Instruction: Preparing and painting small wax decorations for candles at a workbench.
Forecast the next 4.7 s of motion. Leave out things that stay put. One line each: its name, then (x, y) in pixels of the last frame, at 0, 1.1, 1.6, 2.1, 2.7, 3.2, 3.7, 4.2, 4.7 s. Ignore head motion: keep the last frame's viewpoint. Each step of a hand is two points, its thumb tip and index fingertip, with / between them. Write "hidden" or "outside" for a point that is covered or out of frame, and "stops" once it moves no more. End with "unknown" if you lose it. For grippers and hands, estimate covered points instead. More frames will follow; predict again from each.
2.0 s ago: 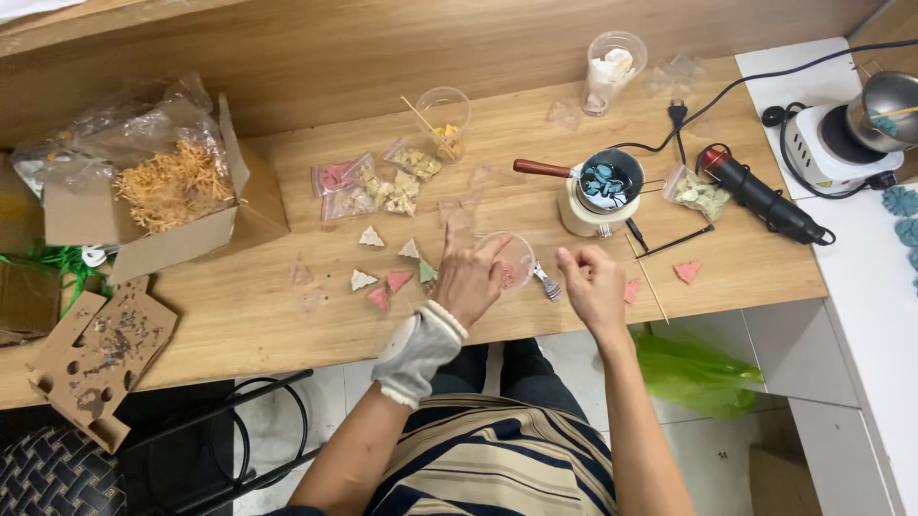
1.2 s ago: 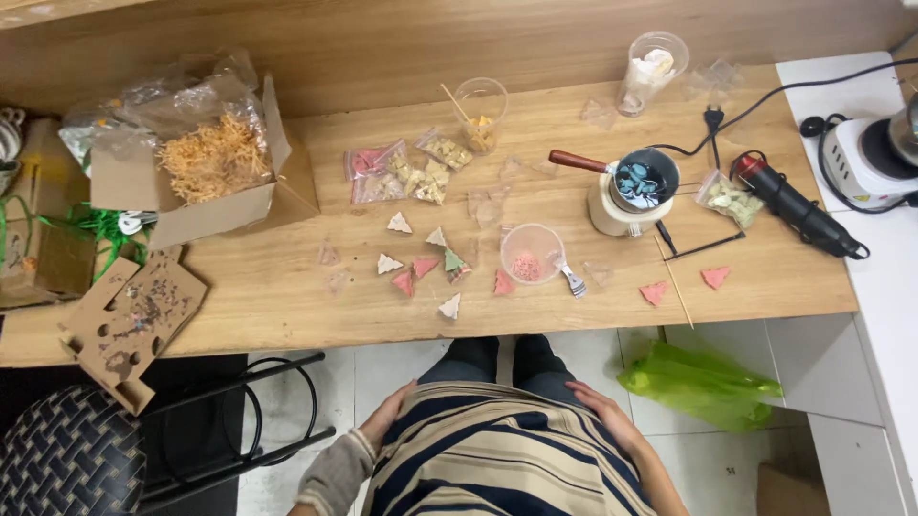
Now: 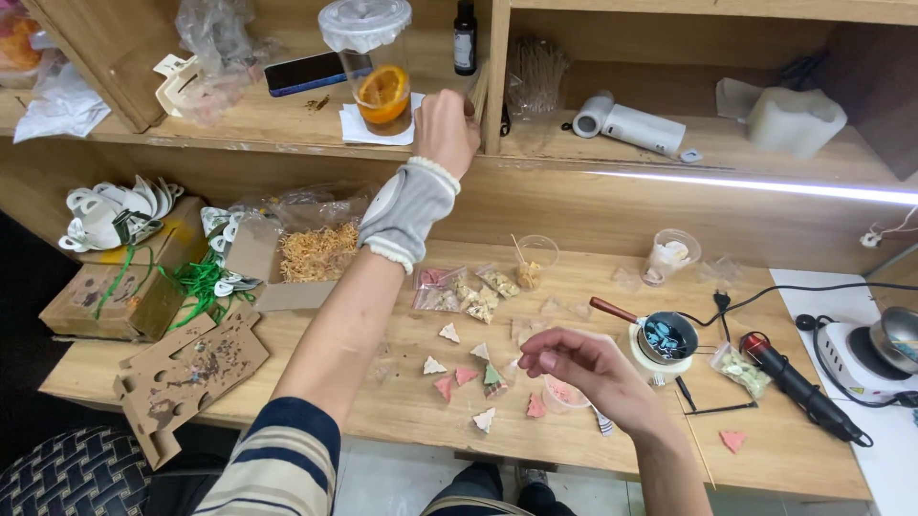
bundle of wooden sticks: (476, 95) (518, 387) (547, 380) (551, 393) (549, 395) (546, 393) stops
left hand: (468, 125)/(466, 112) (541, 356)/(555, 358) (584, 393)/(569, 376) (595, 410)/(572, 393) (592, 415)/(568, 397) (591, 410)/(566, 392) (592, 412)/(561, 394) (582, 411)/(568, 395) (586, 412)/(559, 398)
right hand: (542, 359)/(524, 355) (568, 372)/(568, 356) (584, 380)/(582, 371) (603, 401)/(595, 388) (602, 411)/(595, 397) (599, 401)/(590, 391) stops

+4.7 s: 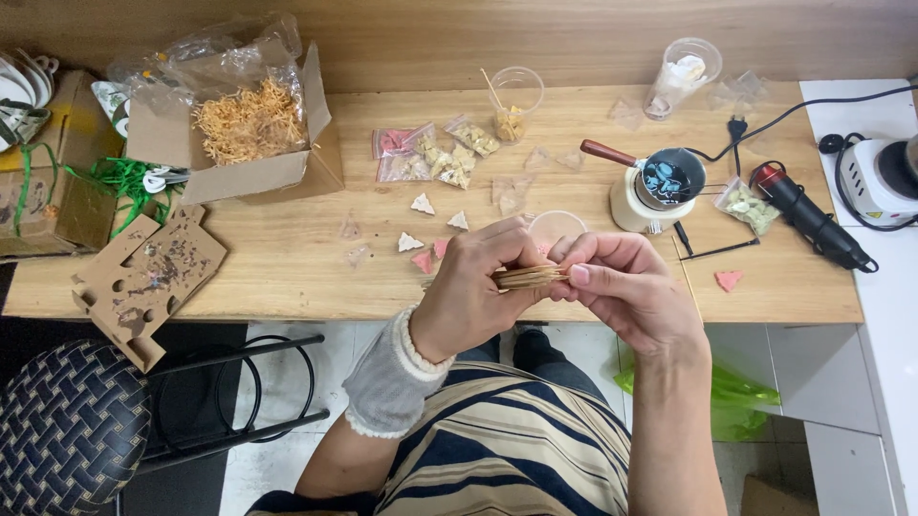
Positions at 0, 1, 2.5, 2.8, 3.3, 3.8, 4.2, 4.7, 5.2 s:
bundle of wooden sticks: (511, 278) (511, 271) (570, 279) (540, 276) (527, 282) stops
left hand: (565, 291)/(532, 280) (560, 278)/(546, 264) (619, 293)/(620, 280) (595, 297)/(573, 281) (585, 306)/(558, 286) (587, 310)/(551, 287) (593, 313)/(561, 291) (593, 309)/(553, 289) (590, 307)/(552, 291)
right hand: (579, 271)/(571, 267) (585, 262)/(571, 262) (640, 287)/(630, 285) (612, 295)/(606, 281) (600, 309)/(598, 292) stops

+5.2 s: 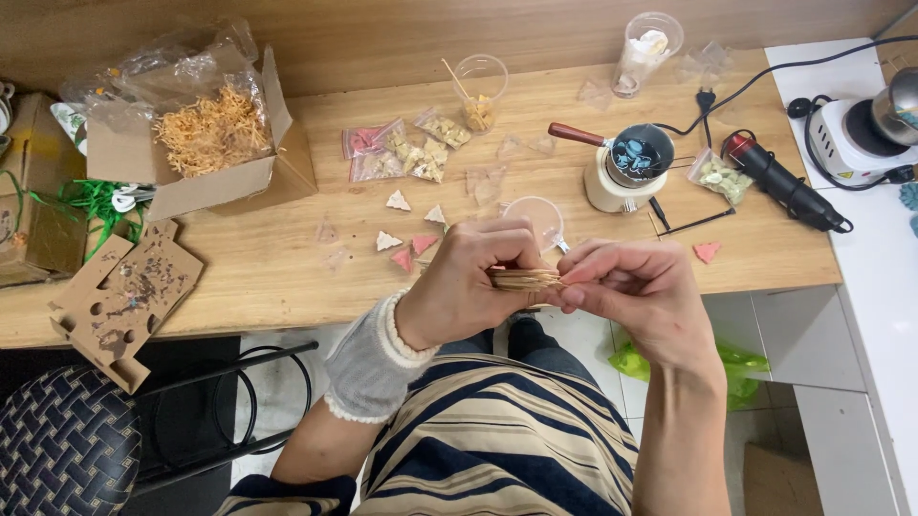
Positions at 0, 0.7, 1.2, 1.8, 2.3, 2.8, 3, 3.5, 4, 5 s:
bundle of wooden sticks: (502, 277) (500, 271) (317, 46) outside hidden hidden hidden hidden outside outside
small metal pot with wooden handle: (640, 155) (640, 155) (640, 155) (640, 155) (640, 155) (640, 155) (640, 155) (640, 155) (613, 181) (614, 182)
left hand: (565, 296)/(526, 283) (551, 286)/(522, 273) (374, 68)/(384, 7) outside (727, 319)/(706, 276) (666, 183)/(628, 76) (621, 335)/(611, 309) (615, 249)/(650, 236) (547, 165)/(538, 132) (549, 163)/(547, 160)
right hand: (570, 300)/(573, 285) (580, 259)/(564, 261) (570, 187)/(529, 228) (534, 251)/(533, 256) (599, 273)/(598, 268) (582, 292)/(586, 288) (582, 302)/(586, 296) (670, 207)/(683, 214) (643, 169)/(649, 165) (640, 212)/(628, 197)

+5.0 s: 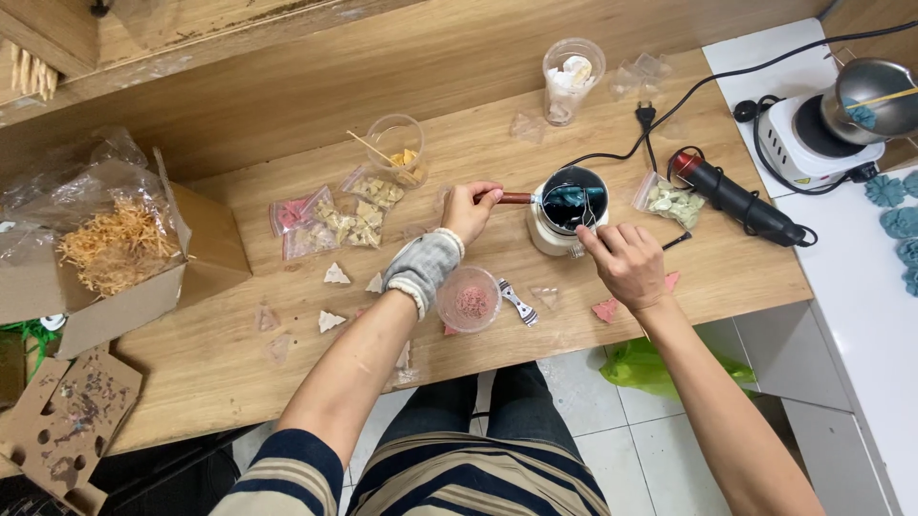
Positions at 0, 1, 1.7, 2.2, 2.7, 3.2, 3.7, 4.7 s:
metal spoon with wire handle: (587, 211) (592, 215) (584, 203) (575, 207) (592, 196) (576, 198) (605, 197) hidden
right hand: (596, 241)/(580, 227) (595, 242)/(596, 228) (606, 173)/(608, 177) (615, 182)/(613, 185) (600, 201)/(601, 197) (585, 215)/(580, 205) (635, 190)/(635, 188) (558, 166)/(565, 168)

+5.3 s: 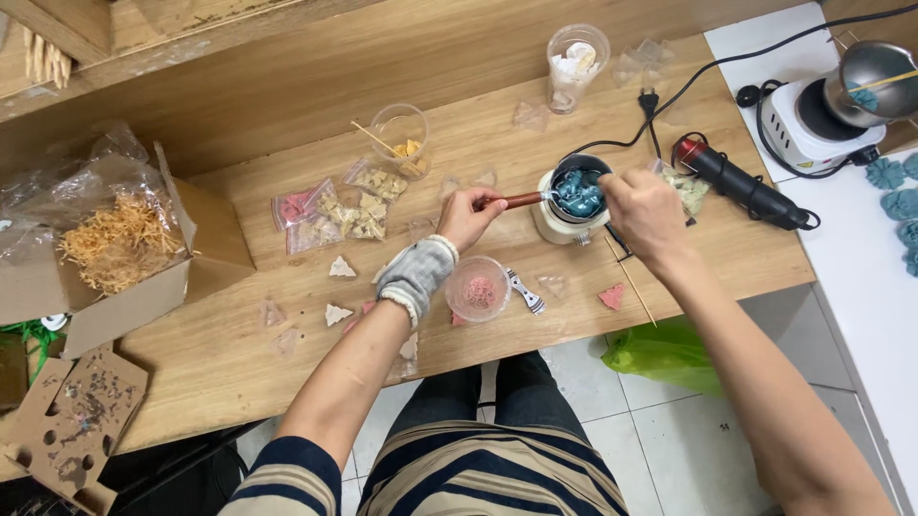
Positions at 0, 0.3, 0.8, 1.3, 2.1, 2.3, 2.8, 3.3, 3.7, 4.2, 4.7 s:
metal spoon with wire handle: (591, 181) (609, 177) (596, 183) (596, 201) stops
pink wax tree: (458, 320) (458, 320) (458, 320) (458, 320) (458, 320) (458, 320) (471, 333) (416, 345) (469, 329) (471, 292) (480, 297)
black-and-white striped scraper: (526, 291) (526, 291) (526, 291) (526, 291) (526, 291) (526, 291) (536, 306) (525, 299) (561, 312) (503, 295) (508, 291)
left hand: (504, 203)/(500, 200) (503, 204)/(497, 193) (498, 203)/(493, 190) (389, 300)/(407, 305) (440, 390)/(433, 370) (476, 353)/(461, 317) (474, 338)/(465, 312) (433, 357)/(413, 323) (486, 347)/(472, 299) (456, 275)/(471, 282) (477, 280)/(501, 274)
right hand: (605, 188)/(605, 184) (623, 181)/(625, 177) (634, 180)/(633, 173) (645, 328)/(641, 319) (582, 402)/(589, 400) (609, 376)/(615, 367) (553, 316)/(560, 305) (522, 309)/(537, 311) (571, 333)/(571, 315) (514, 307)/(505, 287) (507, 302)/(510, 287)

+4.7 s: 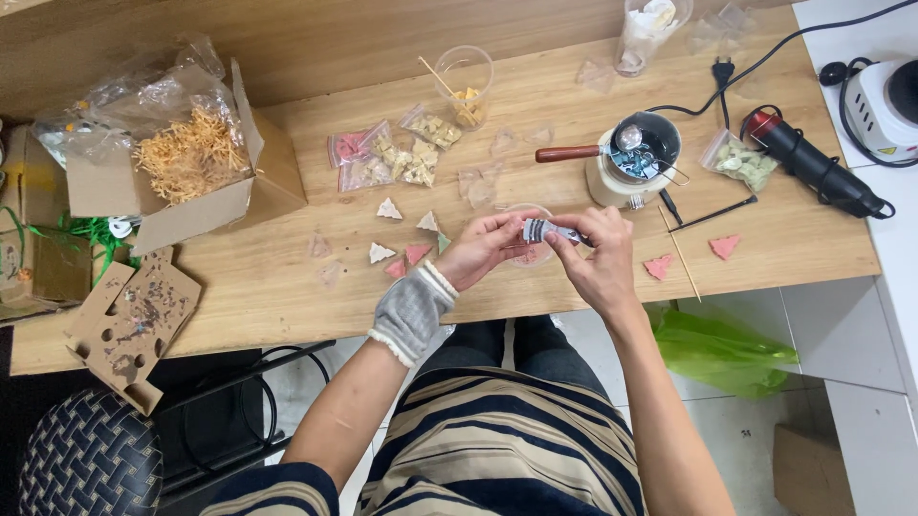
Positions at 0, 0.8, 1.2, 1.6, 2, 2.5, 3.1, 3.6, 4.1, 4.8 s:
left hand: (517, 217)/(540, 216) (521, 225)/(541, 219) stops

